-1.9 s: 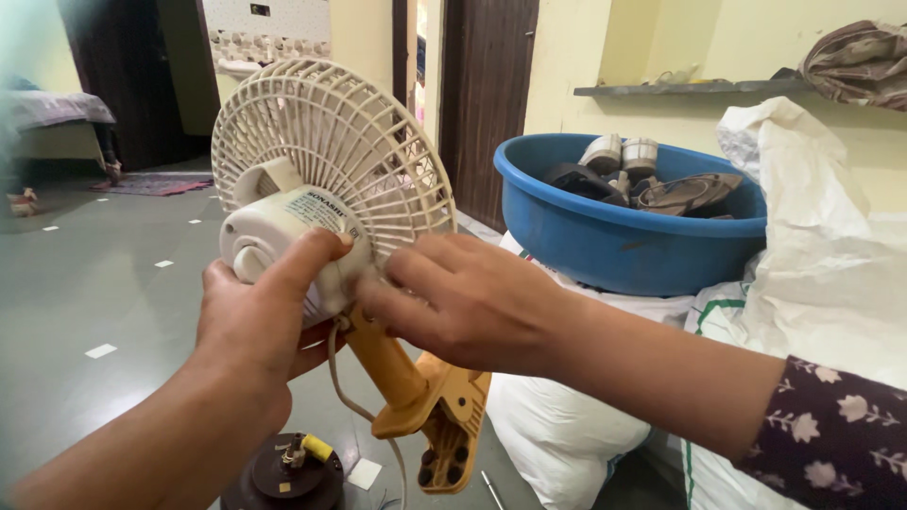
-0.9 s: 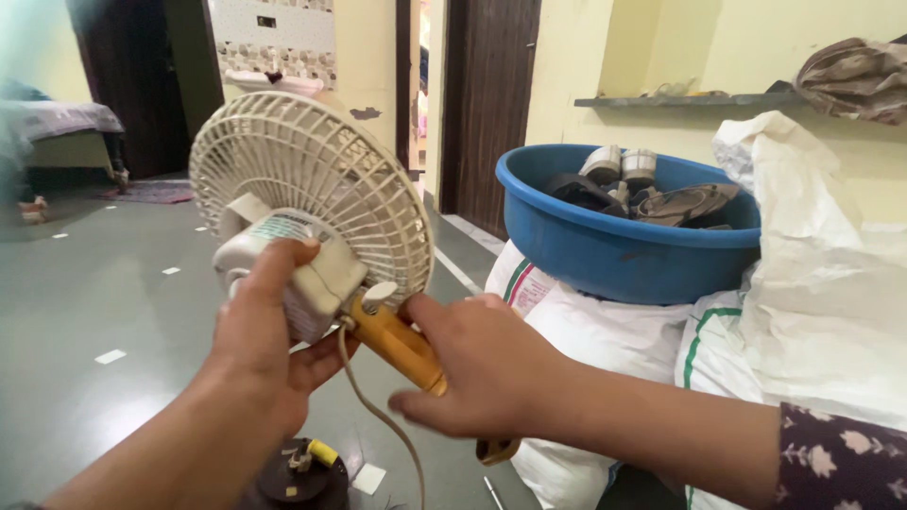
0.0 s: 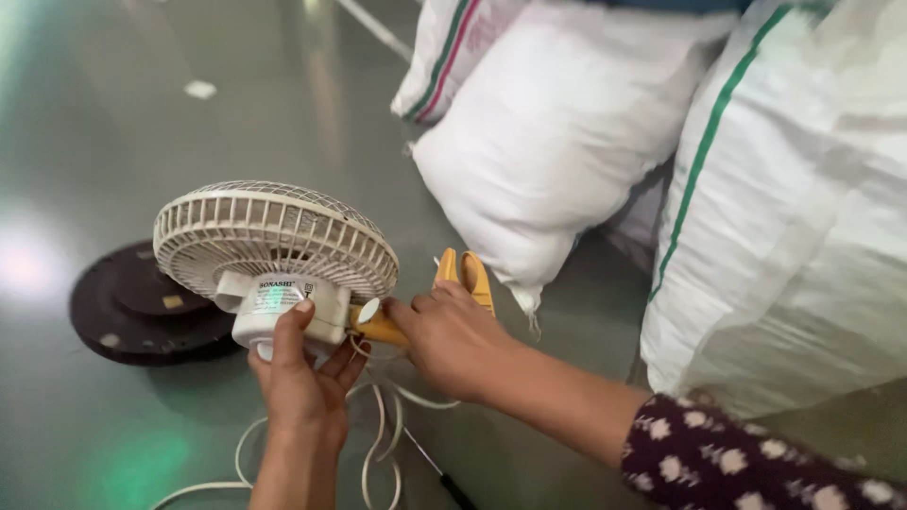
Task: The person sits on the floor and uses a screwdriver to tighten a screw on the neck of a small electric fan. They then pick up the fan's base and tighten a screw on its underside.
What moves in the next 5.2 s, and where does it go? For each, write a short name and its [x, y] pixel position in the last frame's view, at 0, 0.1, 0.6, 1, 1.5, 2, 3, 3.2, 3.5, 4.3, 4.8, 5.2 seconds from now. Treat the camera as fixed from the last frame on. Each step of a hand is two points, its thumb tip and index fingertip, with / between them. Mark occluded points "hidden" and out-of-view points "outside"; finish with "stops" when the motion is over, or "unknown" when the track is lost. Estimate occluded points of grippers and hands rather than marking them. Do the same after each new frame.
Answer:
small white electric fan with yellow clamp and cord: [286, 276] [290, 294] [303, 307] stops
left hand: [303, 315]/[281, 319] [308, 324]/[287, 329] [329, 334]/[289, 340] [337, 337]/[303, 339] [339, 335]/[298, 340] stops
right hand: [411, 357]/[391, 308] [413, 358]/[388, 314] [391, 361]/[396, 319] [374, 328]/[386, 324] [385, 338]/[377, 315] [388, 347]/[387, 326] [388, 329]/[390, 324] [392, 334]/[384, 326] [378, 330]/[398, 354] [379, 329]/[397, 327] [380, 347]/[393, 366] [380, 341]/[391, 335]

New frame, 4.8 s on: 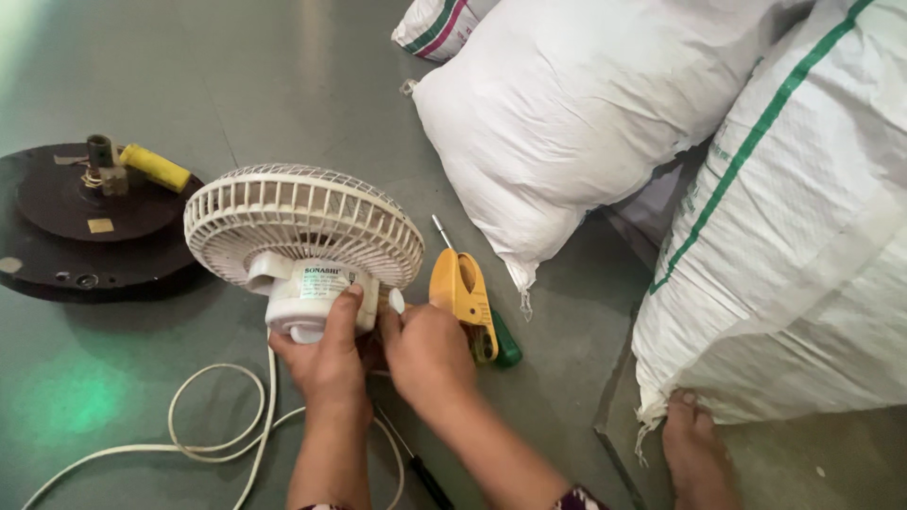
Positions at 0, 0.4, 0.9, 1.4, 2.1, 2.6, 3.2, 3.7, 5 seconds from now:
left hand: [354, 289]/[288, 295] [351, 292]/[291, 298] [353, 290]/[293, 297] [355, 293]/[286, 308] [353, 289]/[289, 296] [350, 288]/[293, 298] [350, 286]/[290, 295] [342, 287]/[292, 297] [344, 283]/[333, 277]
right hand: [386, 311]/[398, 333] [390, 303]/[401, 299] [388, 308]/[396, 294] [389, 316]/[389, 291] [388, 308]/[401, 298] [394, 306]/[398, 295] [399, 314]/[396, 289] [384, 286]/[399, 289] [386, 284]/[397, 288]

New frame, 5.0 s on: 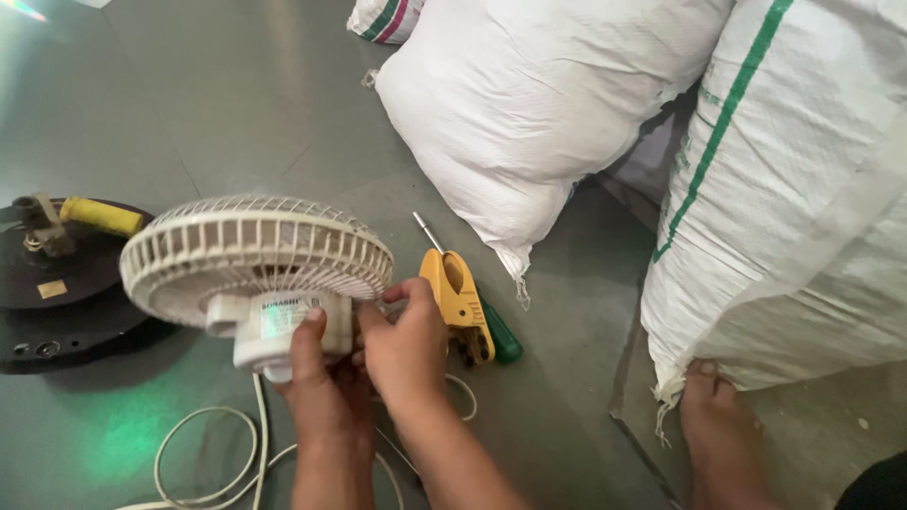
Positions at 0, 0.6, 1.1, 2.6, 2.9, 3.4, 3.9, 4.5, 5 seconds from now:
left hand: [314, 315]/[308, 306] [309, 319]/[330, 306] [318, 311]/[326, 303] stops
right hand: [362, 307]/[376, 308] [351, 308]/[379, 330] [360, 314]/[387, 335] [364, 310]/[376, 297] [357, 308]/[382, 332] [359, 309]/[380, 314] [369, 318]/[371, 293] [374, 323]/[373, 296] [372, 306]/[383, 307]

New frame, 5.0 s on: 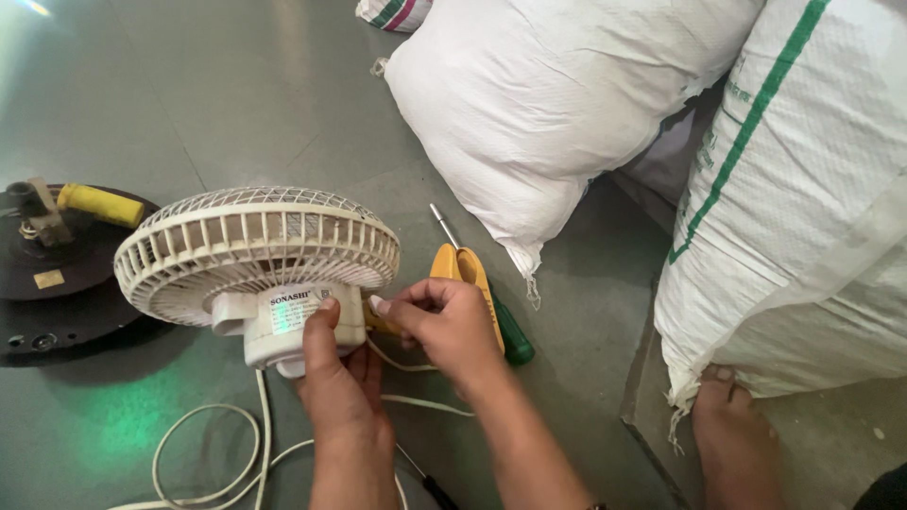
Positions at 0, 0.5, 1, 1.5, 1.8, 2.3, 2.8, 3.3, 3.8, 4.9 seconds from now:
small white electric fan with yellow clamp and cord: [278, 283] [282, 284] [281, 282] [276, 285] [277, 286] [266, 292] [262, 296] [279, 293] stops
left hand: [328, 311]/[330, 306] [331, 311]/[325, 306] [333, 308]/[333, 304] [326, 313]/[339, 306] [325, 315]/[335, 307] [303, 325]/[326, 309] [304, 333]/[322, 309] [273, 327]/[323, 308] [287, 315]/[312, 301] [279, 319]/[312, 297]
right hand: [382, 306]/[393, 307] [383, 321]/[390, 304] [379, 321]/[390, 294] [369, 321]/[376, 291] [375, 332]/[371, 298] [367, 326]/[368, 300] [363, 322]/[366, 296] [383, 329]/[389, 306] [389, 315]/[397, 297] [387, 321]/[401, 298]

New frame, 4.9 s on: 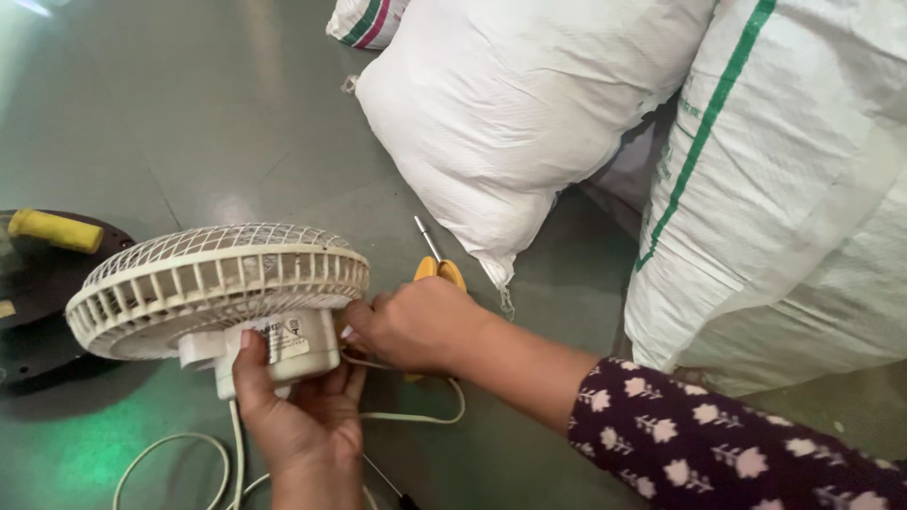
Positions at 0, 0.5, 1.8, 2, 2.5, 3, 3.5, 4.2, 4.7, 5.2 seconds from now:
small white electric fan with yellow clamp and cord: [247, 312] [248, 316] [254, 307] [252, 305] [250, 305] [250, 304] [249, 303] [228, 266] hidden hidden
left hand: [247, 342]/[283, 317] [243, 351]/[279, 323] [255, 331]/[282, 316] [258, 332]/[286, 316] [252, 333]/[290, 314] [249, 332]/[281, 314] [249, 328]/[285, 314] [246, 290]/[258, 282] unknown
right hand: [359, 339]/[374, 315] [351, 342]/[368, 321] [353, 338]/[364, 318] [352, 338]/[358, 315] [351, 338]/[361, 313] [351, 337]/[363, 317] [350, 338]/[361, 319] [340, 355]/[347, 370] [433, 20]/[462, 65] unknown

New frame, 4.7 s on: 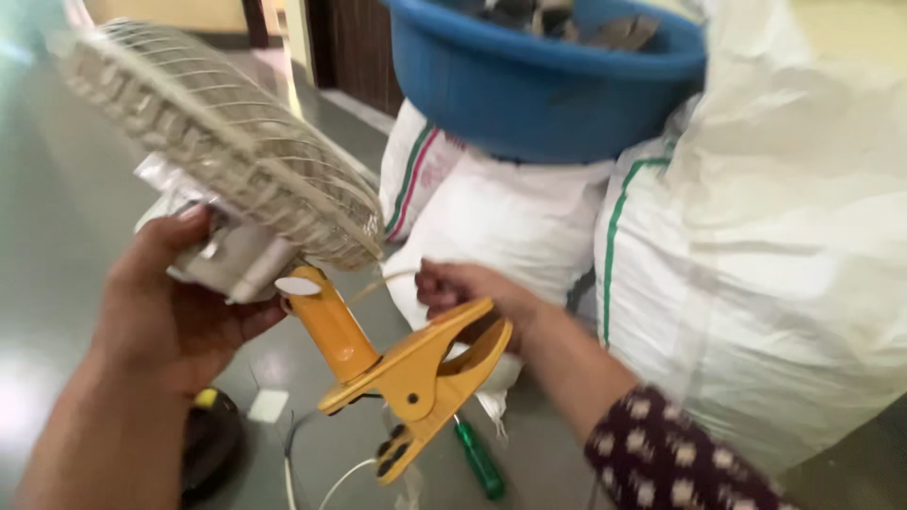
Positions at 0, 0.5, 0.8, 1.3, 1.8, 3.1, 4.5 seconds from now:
small white electric fan with yellow clamp and cord: [244, 205] outside [116, 34] [285, 225] [143, 102] [69, 53] [192, 119]
left hand: [194, 209]/[242, 203] outside [128, 180]/outside [157, 345]/[156, 100] outside/[78, 86] [149, 163]/outside [9, 110]/[140, 144]
right hand: [423, 261]/[435, 280] [304, 156]/[331, 185] [366, 108]/[396, 150] outside [302, 137]/[276, 155] [388, 249]/[375, 204] [326, 353]/[317, 334]

